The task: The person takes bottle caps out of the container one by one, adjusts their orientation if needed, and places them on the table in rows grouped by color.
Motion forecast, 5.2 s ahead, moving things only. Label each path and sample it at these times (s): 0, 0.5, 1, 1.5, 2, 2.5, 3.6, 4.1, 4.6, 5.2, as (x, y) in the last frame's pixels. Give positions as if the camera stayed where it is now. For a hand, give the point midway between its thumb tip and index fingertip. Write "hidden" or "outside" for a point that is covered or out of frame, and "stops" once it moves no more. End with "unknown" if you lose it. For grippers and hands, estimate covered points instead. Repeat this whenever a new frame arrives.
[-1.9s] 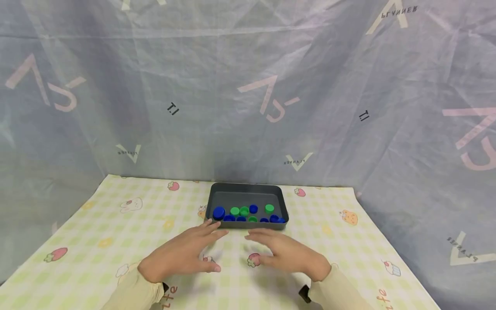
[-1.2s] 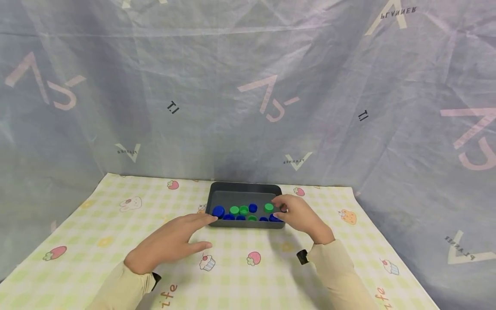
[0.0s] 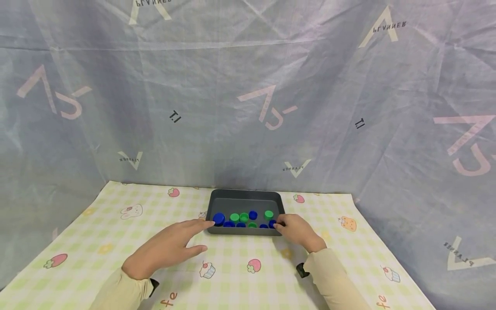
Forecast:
blue bottle cap: hidden hidden (280, 221) (275, 216) (255, 216) (238, 230) (213, 241) (183, 245) (183, 248) (184, 251)
left hand: (210, 236) (210, 236) (209, 237) (210, 235) (212, 236) (219, 240) (214, 244) (185, 247) (186, 251) (191, 241)
right hand: (277, 229) (277, 226) (278, 225) (273, 219) (255, 218) (237, 232) (229, 240) (233, 240) stops

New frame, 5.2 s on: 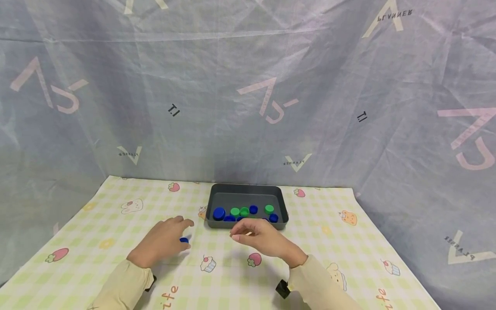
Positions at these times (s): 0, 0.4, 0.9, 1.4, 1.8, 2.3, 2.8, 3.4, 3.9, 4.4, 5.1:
blue bottle cap: (274, 218) (274, 218) (274, 218) hidden hidden hidden (274, 219) (276, 212) (273, 203) (252, 214) (230, 236)
left hand: (191, 236) (197, 228) (200, 228) (201, 230) (202, 231) (202, 231) (202, 231) (202, 231) (204, 230) (225, 235) (234, 243)
right hand: (233, 237) (256, 217) (266, 219) (265, 227) (263, 228) (264, 226) (271, 222) (272, 215) (268, 204) (249, 215) (228, 239)

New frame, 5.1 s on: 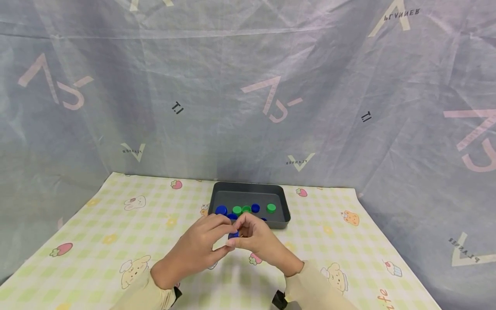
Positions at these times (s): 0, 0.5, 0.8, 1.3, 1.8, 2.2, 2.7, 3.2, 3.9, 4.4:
blue bottle cap: (233, 234) (231, 235) (227, 234) (213, 219) (208, 225) (204, 237) (199, 242) stops
left hand: (236, 241) (234, 240) (230, 236) (216, 221) (212, 228) (208, 240) (200, 246) (198, 245) (194, 219) (197, 220)
right hand: (231, 237) (230, 237) (232, 234) (237, 230) (237, 231) (237, 231) (238, 230) (239, 230) (260, 208) (271, 207)

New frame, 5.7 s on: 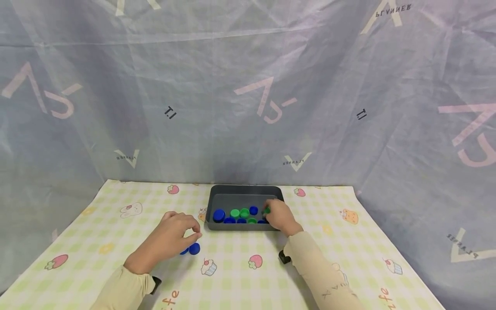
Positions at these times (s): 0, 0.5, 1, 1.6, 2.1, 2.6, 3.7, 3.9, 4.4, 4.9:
green bottle cap: (267, 209) (280, 202) (281, 190) (265, 194) (243, 215) (227, 230) (218, 244) (206, 242) (179, 249) (179, 261)
left hand: (201, 236) (201, 236) (200, 236) (202, 237) (208, 235) (218, 238) (222, 247) (210, 246) (183, 254) (180, 266)
right hand: (265, 212) (274, 202) (276, 188) (263, 194) (240, 217) (227, 231) (222, 235) (222, 237) (228, 230) (238, 220)

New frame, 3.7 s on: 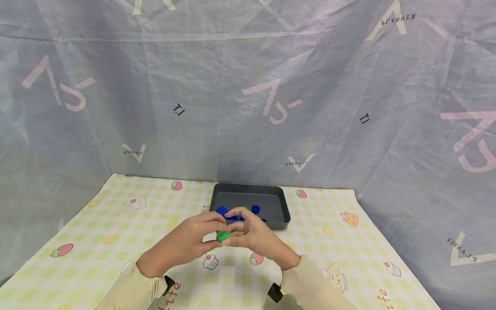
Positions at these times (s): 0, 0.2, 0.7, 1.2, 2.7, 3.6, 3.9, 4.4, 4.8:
green bottle cap: (223, 235) (212, 233) (184, 240) (183, 253) (179, 257) stops
left hand: (226, 240) (214, 239) (187, 247) (182, 259) (197, 227) (203, 229) (204, 231) stops
right hand: (226, 229) (225, 231) (232, 225) (242, 215) (247, 208) (251, 205) (255, 213) (255, 218) (257, 219)

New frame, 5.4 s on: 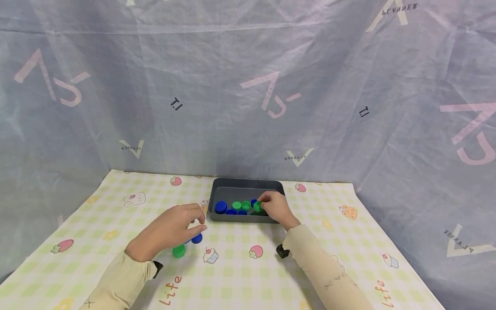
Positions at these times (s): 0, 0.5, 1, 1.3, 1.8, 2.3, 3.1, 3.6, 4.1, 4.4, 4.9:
green bottle cap: (258, 207) (258, 195) (244, 206) (233, 217) (224, 223) (212, 224) (194, 246) (193, 249) stops
left hand: (204, 229) (207, 230) (213, 227) (220, 221) (224, 223) (216, 227) (195, 251) (194, 255) (195, 256) (195, 255) (207, 231)
right hand: (260, 203) (259, 192) (245, 202) (234, 213) (228, 221) (228, 222) (235, 218) (235, 218) (235, 217) (235, 217) (238, 214)

